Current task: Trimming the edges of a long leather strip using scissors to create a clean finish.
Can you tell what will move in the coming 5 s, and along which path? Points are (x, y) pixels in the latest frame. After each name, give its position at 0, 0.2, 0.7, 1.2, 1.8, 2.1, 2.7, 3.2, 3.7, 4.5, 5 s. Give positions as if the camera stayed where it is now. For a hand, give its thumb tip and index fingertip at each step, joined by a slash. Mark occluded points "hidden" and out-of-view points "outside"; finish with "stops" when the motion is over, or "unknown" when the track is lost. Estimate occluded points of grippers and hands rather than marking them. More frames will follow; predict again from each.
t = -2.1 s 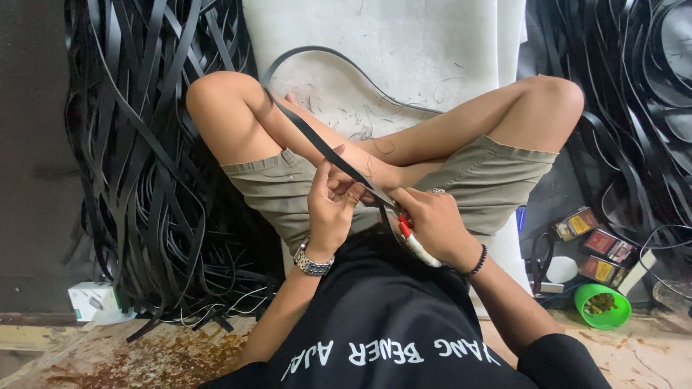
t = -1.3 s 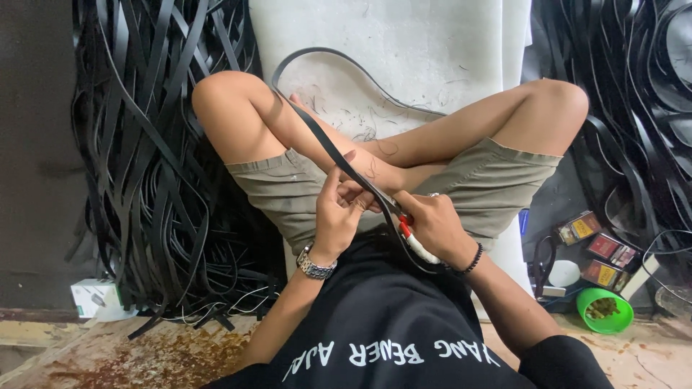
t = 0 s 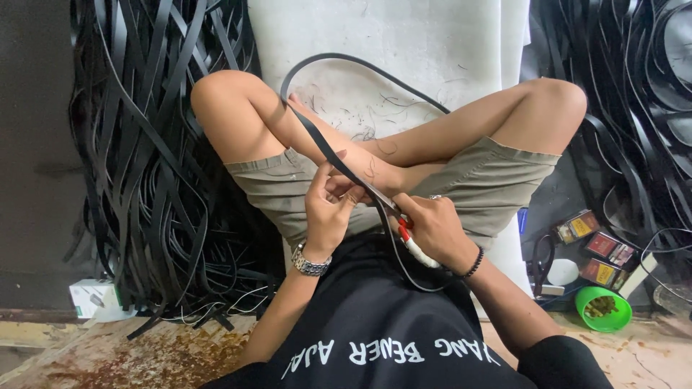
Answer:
long black leather strip: (337, 162) (340, 165) (347, 167) (347, 170) (352, 173) (355, 178) (360, 180) (365, 181) (359, 178) (365, 183) (366, 185)
scissors with red and white handles: (402, 227) (401, 226) (411, 218) (425, 215) (401, 224) (400, 226) (399, 223) (415, 222) (410, 227) (401, 223) (416, 225)
left hand: (362, 187)/(340, 151) (365, 190)/(343, 153) (372, 194)/(350, 155) (351, 180)/(331, 144) (363, 188)/(341, 152) (364, 190)/(341, 153) (372, 195)/(348, 156) (367, 188)/(355, 155) (352, 175)/(331, 140) (370, 191)/(344, 150) (357, 181)/(342, 147)
right hand: (394, 222)/(406, 219) (393, 223)/(407, 220) (392, 214)/(410, 218) (399, 215)/(414, 234) (392, 218)/(403, 214) (394, 222)/(405, 219) (391, 216)/(403, 215) (391, 214)/(402, 220) (394, 222)/(410, 216) (393, 216)/(404, 216) (390, 217)/(406, 226)

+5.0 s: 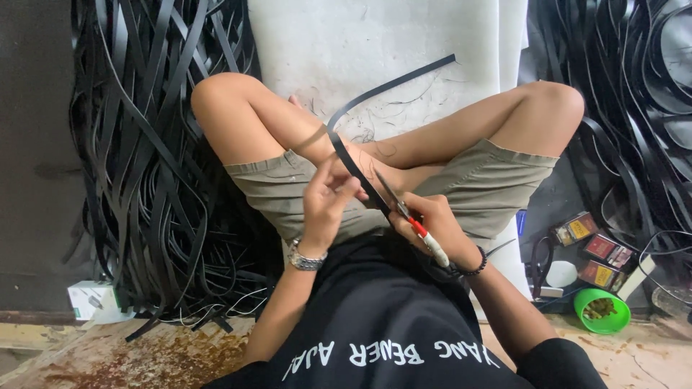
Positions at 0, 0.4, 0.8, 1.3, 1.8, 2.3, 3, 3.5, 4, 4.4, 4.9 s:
long black leather strip: (367, 186) (362, 185) (368, 187) (372, 187) (375, 191) (364, 192) (374, 191) (378, 194) (374, 193) (370, 194) (379, 197)
scissors with red and white handles: (416, 225) (414, 227) (402, 224) (401, 223) (419, 224) (413, 223) (400, 221) (419, 212) (417, 226) (407, 230) (403, 223)
left hand: (358, 181)/(342, 148) (344, 172)/(330, 142) (359, 185)/(344, 153) (372, 194)/(356, 162) (367, 192)/(361, 164) (345, 173)/(328, 148) (365, 187)/(349, 162) (369, 188)/(355, 162) (355, 175)/(341, 143) (350, 174)/(332, 144) (365, 185)/(349, 156)
right hand: (390, 218)/(406, 226) (397, 222)/(409, 218) (390, 218)/(403, 216) (390, 217)/(405, 215) (392, 220)/(408, 227) (399, 219)/(411, 214) (393, 217)/(404, 212) (391, 206)/(406, 223) (391, 219)/(404, 231) (395, 225)/(401, 213) (398, 214)/(403, 213)

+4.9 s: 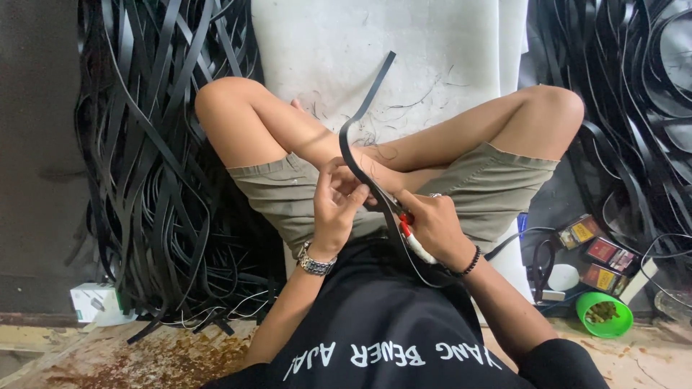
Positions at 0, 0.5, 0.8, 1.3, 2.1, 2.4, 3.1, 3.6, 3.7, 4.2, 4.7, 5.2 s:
long black leather strip: (379, 199) (384, 202) (384, 201) (379, 206) (385, 213) (388, 217) (390, 222) (391, 212) (393, 213) (395, 231) (389, 235) (395, 236)
scissors with red and white handles: (403, 225) (404, 221) (417, 220) (424, 222) (401, 226) (401, 224) (398, 221) (420, 226) (422, 228) (406, 226) (400, 222) (414, 215)
left hand: (366, 187)/(349, 158) (369, 191)/(354, 162) (376, 195)/(367, 169) (343, 173)/(329, 145) (360, 188)/(340, 159) (364, 190)/(345, 161) (372, 195)/(354, 166) (364, 186)/(350, 154) (360, 180)/(345, 148) (356, 180)/(334, 146) (367, 192)/(345, 156) (372, 197)/(352, 160)
right hand: (399, 216)/(403, 214) (396, 214)/(405, 212) (388, 214)/(403, 226) (400, 218)/(413, 221) (393, 219)/(405, 218) (396, 214)/(405, 214) (393, 211)/(400, 210) (395, 222)/(408, 225) (398, 225)/(409, 228) (401, 220)/(404, 211) (398, 212)/(400, 208) (394, 206)/(406, 215)

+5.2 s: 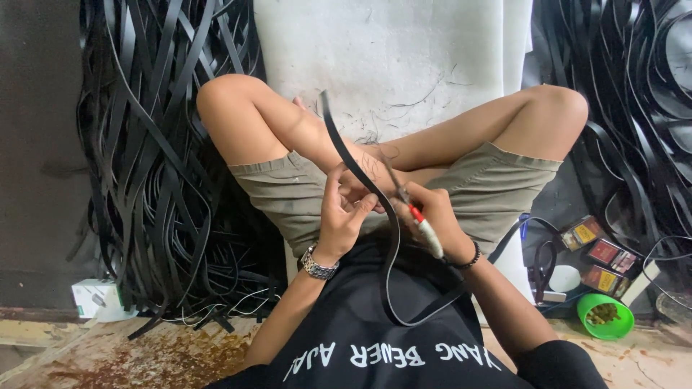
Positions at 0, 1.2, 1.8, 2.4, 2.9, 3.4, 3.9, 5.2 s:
long black leather strip: (396, 236) (388, 238) (391, 242) (391, 243) (387, 244) (389, 245) (392, 248) (386, 257)
scissors with red and white handles: (415, 214) (401, 224) (402, 221) (417, 213) (401, 221) stops
left hand: (373, 196)/(353, 160) (362, 184)/(341, 153) (373, 192)/(354, 159) (352, 175)/(335, 139) (358, 180)/(334, 145) (362, 186)/(340, 149) (372, 194)/(352, 155) (359, 179)/(342, 147)
right hand: (395, 206)/(408, 214) (396, 213)/(400, 209) (396, 210)/(405, 209) (390, 210)/(404, 225) (390, 219)/(393, 205) (396, 214)/(402, 210) (394, 207)/(402, 207) (390, 211)/(400, 208)

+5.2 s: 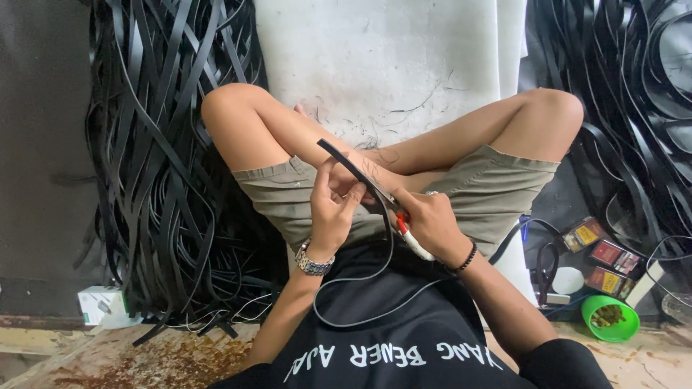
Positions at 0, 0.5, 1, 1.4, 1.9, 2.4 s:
long black leather strip: (388, 259) (397, 263) (396, 268) (395, 266) (402, 276) (404, 279)
left hand: (361, 183)/(343, 152) (371, 193)/(356, 160) (365, 185)/(351, 154) (350, 174)/(329, 142) (364, 184)/(348, 153) (367, 189)/(352, 156)

